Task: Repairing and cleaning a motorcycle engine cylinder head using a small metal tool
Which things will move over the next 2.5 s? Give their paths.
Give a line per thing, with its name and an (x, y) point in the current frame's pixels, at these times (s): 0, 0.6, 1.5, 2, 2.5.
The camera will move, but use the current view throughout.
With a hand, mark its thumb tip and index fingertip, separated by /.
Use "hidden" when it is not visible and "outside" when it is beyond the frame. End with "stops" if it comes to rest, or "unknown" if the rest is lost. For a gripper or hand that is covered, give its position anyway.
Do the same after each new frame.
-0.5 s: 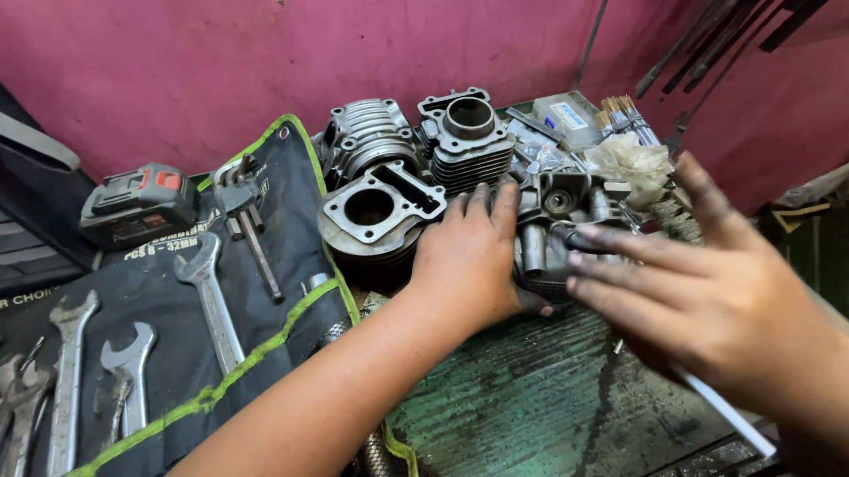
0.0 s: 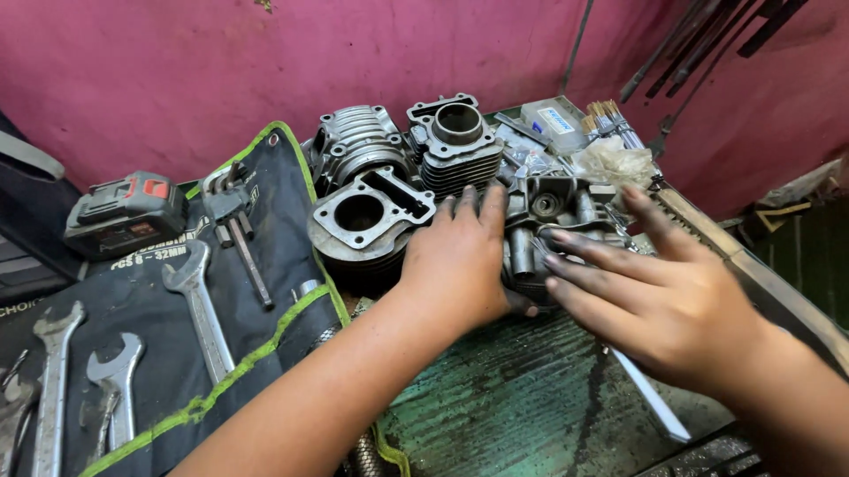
thin silver metal rod tool: (624, 363) (587, 224) (615, 172) (633, 143) (621, 177)
left hand: (533, 319)/(496, 184) (533, 316)/(483, 179) (553, 316)/(478, 157) (560, 304)/(606, 237) (560, 294)/(604, 245)
right hand: (577, 306)/(555, 291) (561, 241)/(517, 223) (559, 188)/(531, 167) (558, 165)/(537, 152) (560, 200)/(531, 186)

